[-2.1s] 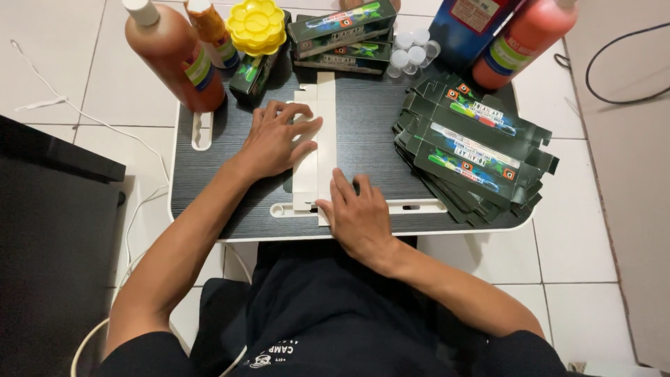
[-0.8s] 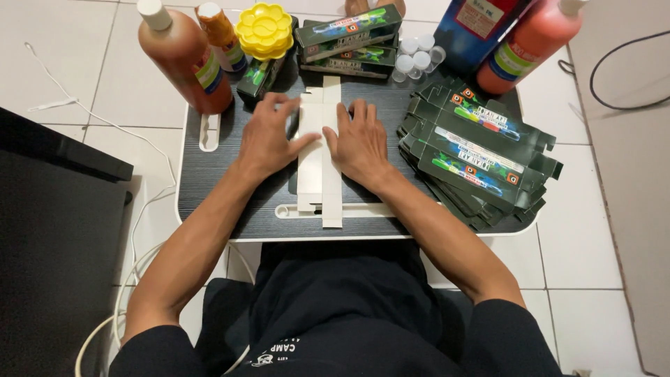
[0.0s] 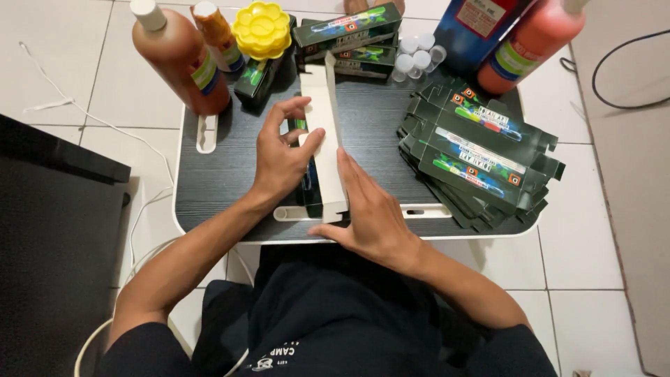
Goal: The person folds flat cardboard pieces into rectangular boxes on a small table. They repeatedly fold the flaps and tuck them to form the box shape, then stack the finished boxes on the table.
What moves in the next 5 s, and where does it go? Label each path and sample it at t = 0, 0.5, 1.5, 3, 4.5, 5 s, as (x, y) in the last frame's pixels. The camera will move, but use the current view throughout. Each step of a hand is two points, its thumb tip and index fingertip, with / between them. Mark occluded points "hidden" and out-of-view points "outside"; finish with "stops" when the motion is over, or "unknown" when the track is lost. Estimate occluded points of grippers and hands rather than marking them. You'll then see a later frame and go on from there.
flat printed cardboard box blank with white inside: (318, 147) (320, 152) (309, 149) (304, 158) (314, 163) (318, 162)
left hand: (321, 129)/(306, 95) (331, 194)/(338, 156) (330, 141)/(329, 114) (320, 151)/(321, 128) (332, 164)/(327, 131) (330, 164)/(329, 132)
right hand: (307, 233)/(339, 149) (368, 135)/(371, 128) (338, 144)/(342, 132) (323, 150)/(336, 119) (335, 211)/(340, 187) (329, 145)/(332, 127)

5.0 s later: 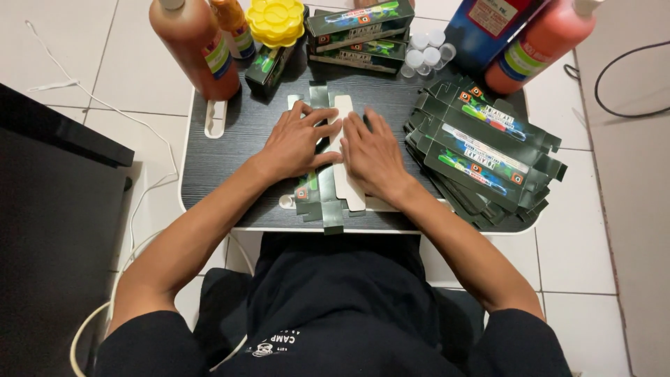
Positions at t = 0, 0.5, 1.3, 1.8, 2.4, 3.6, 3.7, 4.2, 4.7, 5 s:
flat printed cardboard box blank with white inside: (329, 156) (328, 156) (333, 154) (335, 165) (327, 159) (328, 152) (329, 152) (330, 157) (346, 155) (346, 161)
left hand: (341, 159)/(341, 127) (343, 158)/(342, 126) (346, 148)/(343, 116) (346, 158)/(342, 128) (345, 151)/(341, 119) (345, 151)/(342, 114) (345, 151)/(340, 114) (330, 127)/(338, 100) (336, 117)/(342, 95) (338, 133)/(335, 106)
right hand: (341, 140)/(344, 122) (341, 143)/(345, 120) (356, 196)/(359, 190) (356, 206)/(360, 207) (348, 178)/(352, 156) (337, 191)/(351, 164) (339, 196)/(353, 170) (367, 182)/(361, 169) (410, 121)/(399, 104) (399, 105)/(383, 93)

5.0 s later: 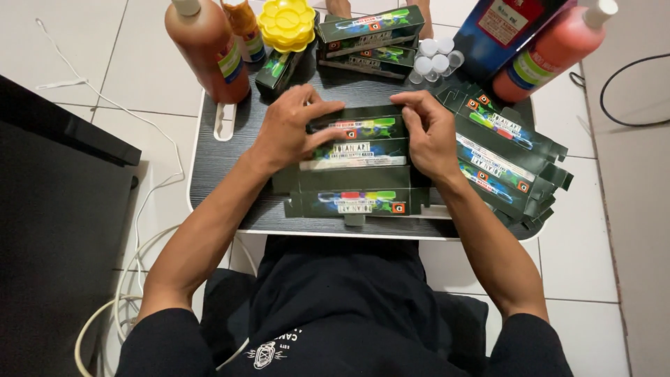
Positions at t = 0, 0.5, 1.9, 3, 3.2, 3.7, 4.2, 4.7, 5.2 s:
flat printed cardboard box blank with white inside: (352, 162) (346, 164) (330, 141) (328, 137) (327, 139) (314, 151) (310, 155) (316, 151) (317, 152)
left hand: (344, 133)/(342, 106) (334, 135)/(335, 104) (332, 178)/(336, 175) (357, 162)/(353, 142) (359, 161)/(355, 141) (363, 162)/(366, 143) (359, 156)/(357, 142) (364, 152)/(361, 142) (365, 154)/(360, 143)
right hand: (407, 106)/(391, 93) (383, 131)/(386, 107) (375, 145)/(373, 139) (373, 163)/(378, 162) (375, 164)/(378, 163) (370, 156)/(371, 140) (363, 151)/(362, 142) (368, 147)/(366, 135) (365, 148)/(368, 145)

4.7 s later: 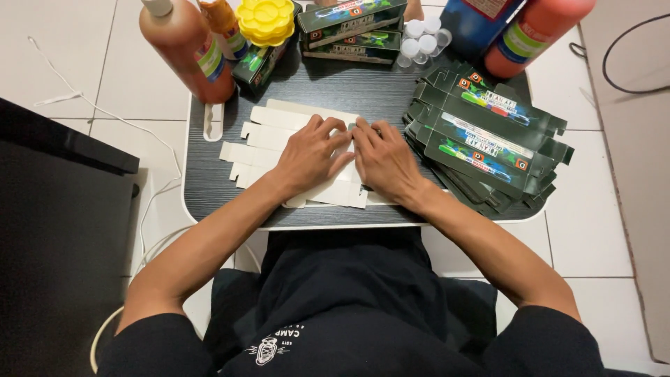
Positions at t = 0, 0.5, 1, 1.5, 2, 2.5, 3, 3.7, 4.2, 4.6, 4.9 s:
flat printed cardboard box blank with white inside: (304, 154) (305, 154) (304, 156) (307, 157) (311, 159) (337, 170) (352, 161) (349, 167) stops
left hand: (353, 152)/(350, 142) (354, 154)/(348, 143) (351, 156)/(349, 143) (354, 155)/(351, 136) (354, 134)/(357, 128) (339, 104)/(338, 104) (326, 127)/(316, 116) (328, 140)/(331, 127) (324, 130)/(319, 135) (328, 133)/(327, 130) (317, 127)/(321, 120)
right hand: (356, 147)/(353, 134) (354, 147)/(357, 144) (354, 151)/(349, 143) (365, 140)/(357, 130) (371, 136)/(366, 125) (357, 151)/(368, 131) (339, 171)/(345, 133) (328, 160)/(336, 119) (323, 155)/(336, 120) stops

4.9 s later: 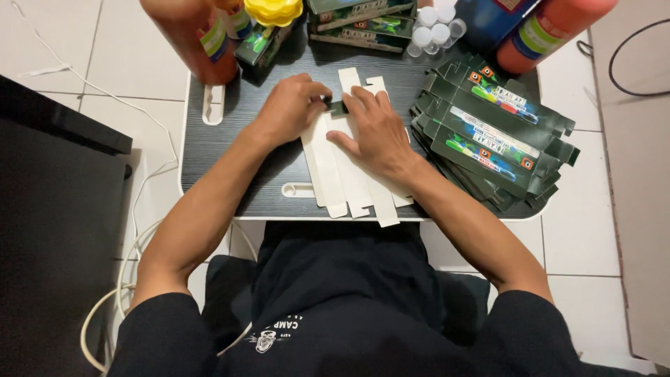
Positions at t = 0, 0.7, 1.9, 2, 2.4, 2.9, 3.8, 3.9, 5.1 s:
flat printed cardboard box blank with white inside: (354, 147) (333, 146) (335, 151) stops
left hand: (323, 106)/(328, 98) (307, 81)/(311, 69) (331, 111)/(333, 110) (331, 111)/(332, 113) (350, 136)/(341, 89) (333, 91)/(336, 85) (348, 99)/(351, 77) (351, 106)/(352, 97) (331, 89)/(331, 61)
right hand: (327, 130)/(345, 99) (329, 141)/(350, 86) (334, 133)/(343, 100) (332, 132)/(345, 101) (337, 130)/(353, 91) (360, 99)/(375, 64) (378, 98)/(365, 97) (377, 98)/(363, 96) (353, 99)/(362, 106)

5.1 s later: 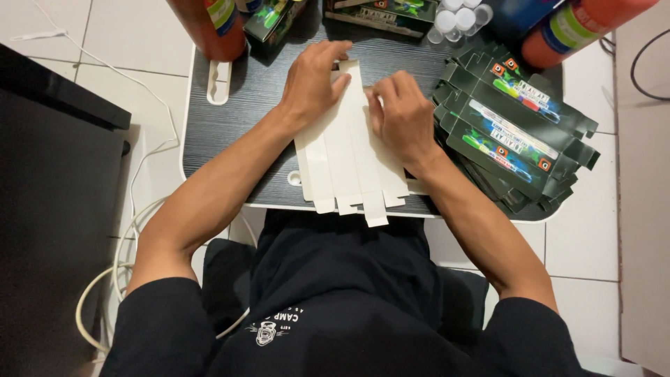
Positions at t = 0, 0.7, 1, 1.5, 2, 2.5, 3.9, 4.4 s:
flat printed cardboard box blank with white inside: (349, 145) (353, 146) (354, 143) (348, 130) (320, 117) (331, 120) (366, 131) (369, 124)
left hand: (346, 76)/(349, 45) (349, 82)/(356, 76) (348, 79)/(357, 71) (326, 46)/(331, 49) (228, 82)/(185, 42) (345, 60)/(359, 29) (319, 92)/(326, 89) (329, 105)/(321, 92)
right hand: (371, 88)/(380, 97) (366, 96)/(370, 89) (369, 95)/(369, 84) (372, 105)/(386, 64) (382, 124)/(388, 90) (390, 35)/(394, 12) (356, 119)/(339, 85) (355, 111)/(340, 82)

